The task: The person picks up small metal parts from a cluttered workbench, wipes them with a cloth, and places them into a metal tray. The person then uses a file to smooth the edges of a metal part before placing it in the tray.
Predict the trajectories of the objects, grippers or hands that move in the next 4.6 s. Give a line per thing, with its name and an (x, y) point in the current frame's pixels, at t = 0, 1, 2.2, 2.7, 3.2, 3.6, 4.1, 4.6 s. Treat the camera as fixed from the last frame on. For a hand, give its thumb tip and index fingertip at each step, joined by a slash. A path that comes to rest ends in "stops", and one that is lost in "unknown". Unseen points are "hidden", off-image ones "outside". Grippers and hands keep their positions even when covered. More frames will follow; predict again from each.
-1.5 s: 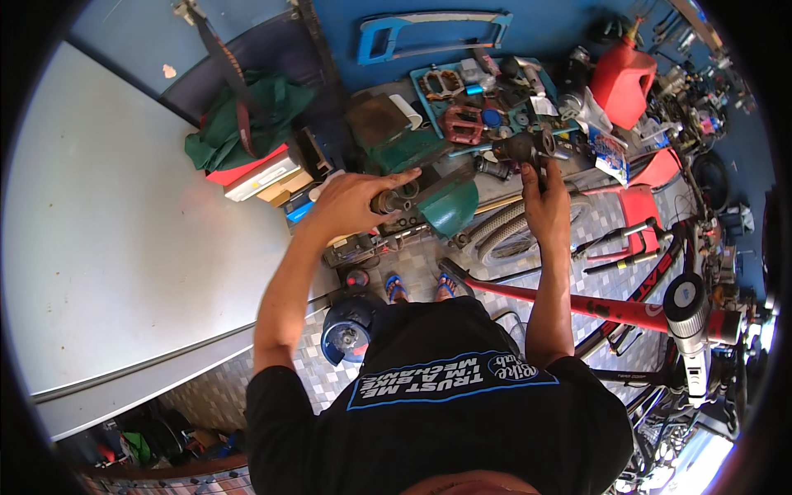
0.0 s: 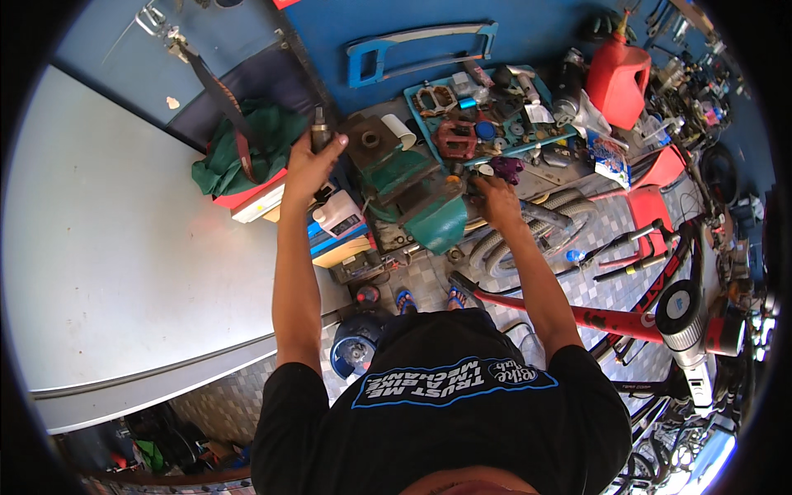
heavy metal hammer with dark handle: (510, 202) (489, 203) stops
steel axle spindle with bearing: (321, 130) (394, 198) (368, 216) (363, 220) (334, 226) (350, 225) (340, 231) (328, 223)
short dark metal sleeve: (321, 139) (390, 211) (373, 227) (368, 230) (338, 235) (353, 235) (342, 242) (330, 235)
metal vise handle: (455, 255) (455, 255) (466, 253) (441, 266) (460, 249) (464, 249) (465, 247) (438, 260)
left hand: (346, 136)/(335, 134) (401, 229)/(382, 197) (363, 223)/(373, 215) (353, 222)/(369, 215) (321, 228)/(336, 218) (339, 226)/(355, 219) (328, 232)/(346, 226) (314, 224)/(333, 217)
right hand: (478, 198)/(475, 180) (400, 189)/(390, 171) (472, 260)/(475, 244) (428, 281)/(429, 273) (467, 262)/(462, 235) (468, 264)/(471, 247) (474, 254)/(487, 237) (436, 279)/(417, 266)

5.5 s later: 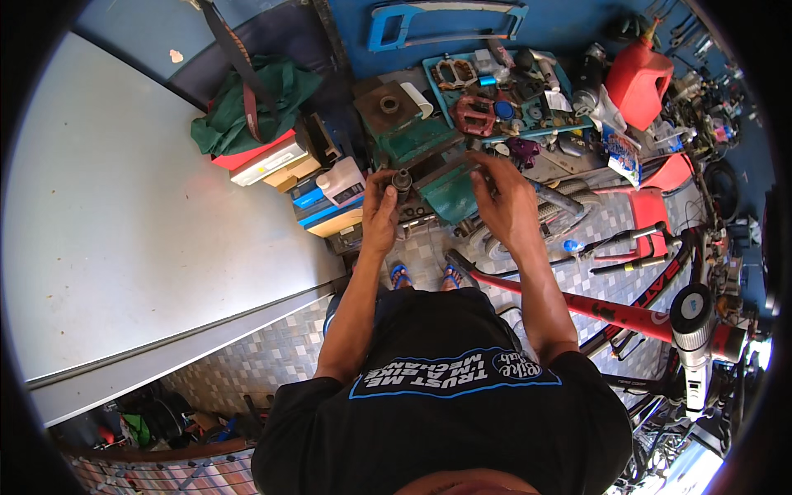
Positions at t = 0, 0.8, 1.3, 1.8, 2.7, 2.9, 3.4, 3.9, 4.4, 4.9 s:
heavy metal hammer with dark handle: (542, 192) (542, 192) (542, 192) (518, 182) (467, 118) (437, 152) (465, 100) (433, 137) (478, 134) (469, 138)
left hand: (390, 187)/(391, 173) (389, 182)/(396, 174) (382, 180)/(386, 155) (379, 180)/(386, 154) (388, 183)/(397, 173) stops
right hand: (474, 175)/(473, 157) (407, 179)/(404, 168) (414, 173)/(410, 156) (497, 182)/(496, 160) (468, 146)/(485, 122) (446, 175)/(463, 152) (453, 132)/(478, 106) (445, 156)/(460, 132) (478, 152)/(494, 126) (473, 159)/(485, 138)

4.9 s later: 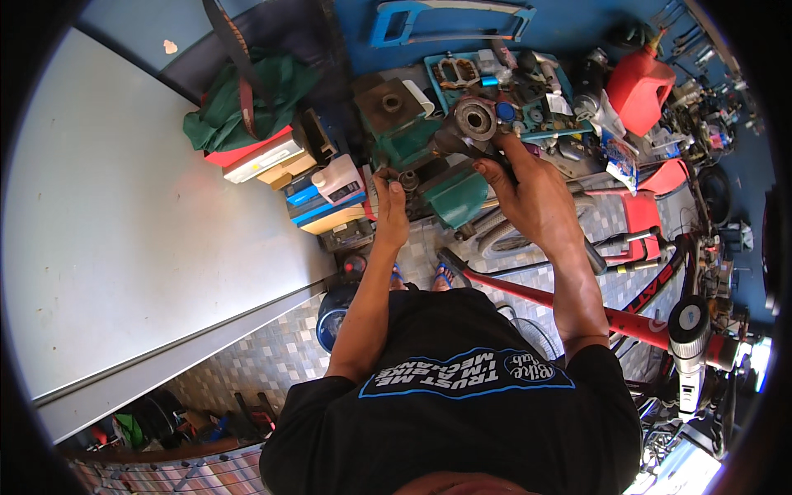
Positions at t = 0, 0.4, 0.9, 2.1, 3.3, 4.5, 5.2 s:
heavy metal hammer with dark handle: (483, 146) (449, 153) (439, 161) (478, 128) (414, 159) (452, 151) (530, 56)
left hand: (393, 182)/(395, 168) (394, 183)/(396, 164) (397, 182)/(393, 163) (376, 176)/(397, 174) (394, 179)/(410, 172) (399, 182)/(408, 168) (399, 184)/(400, 164)
right hand: (482, 165)/(494, 144) (452, 170)/(469, 148) (448, 175)/(467, 159) (461, 149)/(482, 114) (419, 181)/(427, 158) (454, 174)/(478, 156) (520, 90)/(537, 52)

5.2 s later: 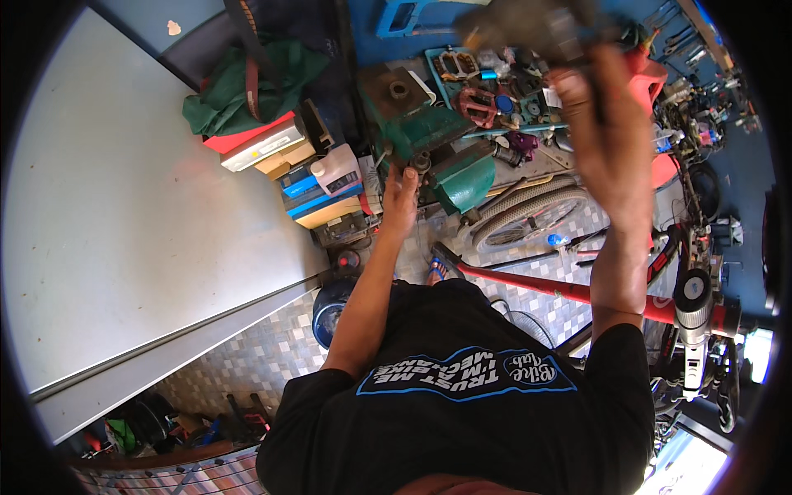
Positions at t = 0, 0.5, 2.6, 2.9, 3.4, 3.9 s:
heavy metal hammer with dark handle: (557, 43) (535, 114) (511, 172) (512, 175) (558, 182) (558, 182)
steel axle spindle with bearing: (421, 162) (403, 197) (352, 94) (369, 77) (388, 99) (353, 121)
short dark metal sleeve: hidden hidden (345, 101) (364, 79) (389, 91) (416, 49)
left hand: (407, 169)/(406, 151) (407, 198)/(407, 188) (373, 111)/(350, 108) (381, 86)/(361, 82) (388, 116)/(394, 96) (360, 150)/(358, 125)
right hand: (550, 70)/(561, 41) (528, 133)/(540, 117) (496, 175)/(499, 158) (487, 176)/(482, 160) (455, 104)/(465, 65) (410, 57)/(406, 36)

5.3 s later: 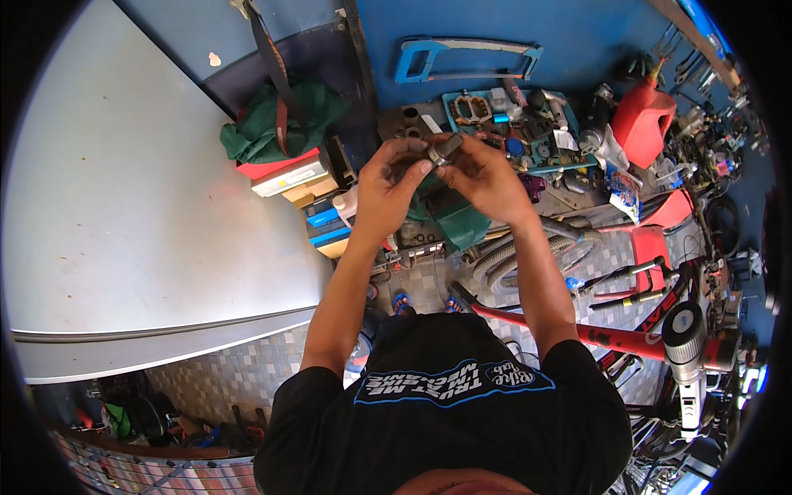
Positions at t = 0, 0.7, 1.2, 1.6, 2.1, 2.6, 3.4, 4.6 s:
heavy metal hammer with dark handle: (548, 225) (548, 225) (548, 225) (548, 225) (521, 211) (527, 176) (409, 145) (428, 117)
steel axle spindle with bearing: (439, 152) (434, 197) stops
left hand: (428, 167)/(420, 145) (413, 220)/(407, 210) (397, 211)/(401, 197) (301, 215)/(320, 240) (310, 217)/(326, 240) (417, 226)/(411, 211) (429, 221)/(425, 211) (428, 222)/(427, 208)
right hand: (435, 171)/(429, 145) (437, 203)/(435, 189) (492, 174)/(494, 150) (513, 209)/(519, 199) (510, 220)/(510, 196) (536, 198)/(544, 200) (480, 205)/(487, 179) (494, 178)/(508, 147)

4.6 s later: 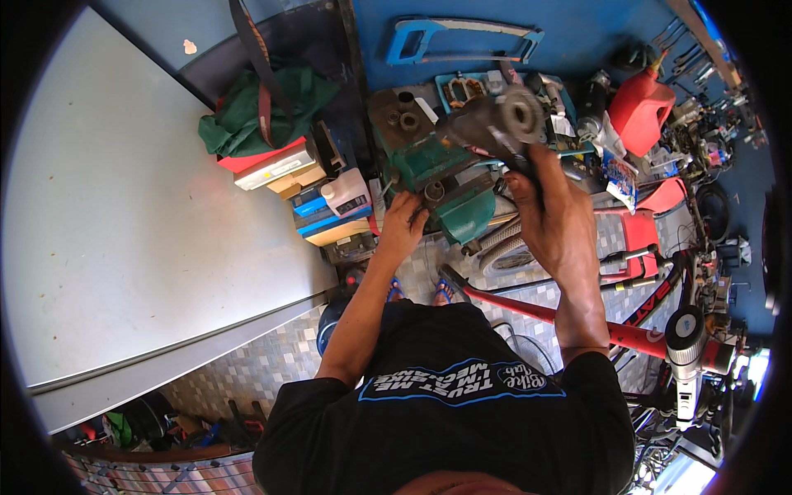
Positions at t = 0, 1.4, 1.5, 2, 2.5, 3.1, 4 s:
heavy metal hammer with dark handle: (510, 146) (485, 171) (484, 174) (507, 167) (537, 178) (565, 192) (532, 181)
steel axle spindle with bearing: (433, 192) (424, 198) (427, 199) (406, 217) (398, 215) hidden hidden
left hand: (425, 213)/(424, 198) (424, 221)/(417, 204) (422, 221)/(415, 203) (404, 228)/(403, 202) (409, 221)/(404, 204) (416, 233)/(403, 220) (410, 233)/(403, 219)
right hand: (508, 177)/(523, 143) (486, 191)/(495, 160) (485, 193)/(494, 164) (492, 182)/(501, 163) (526, 190)/(535, 178) (550, 196)/(557, 191) (516, 189)/(525, 181)

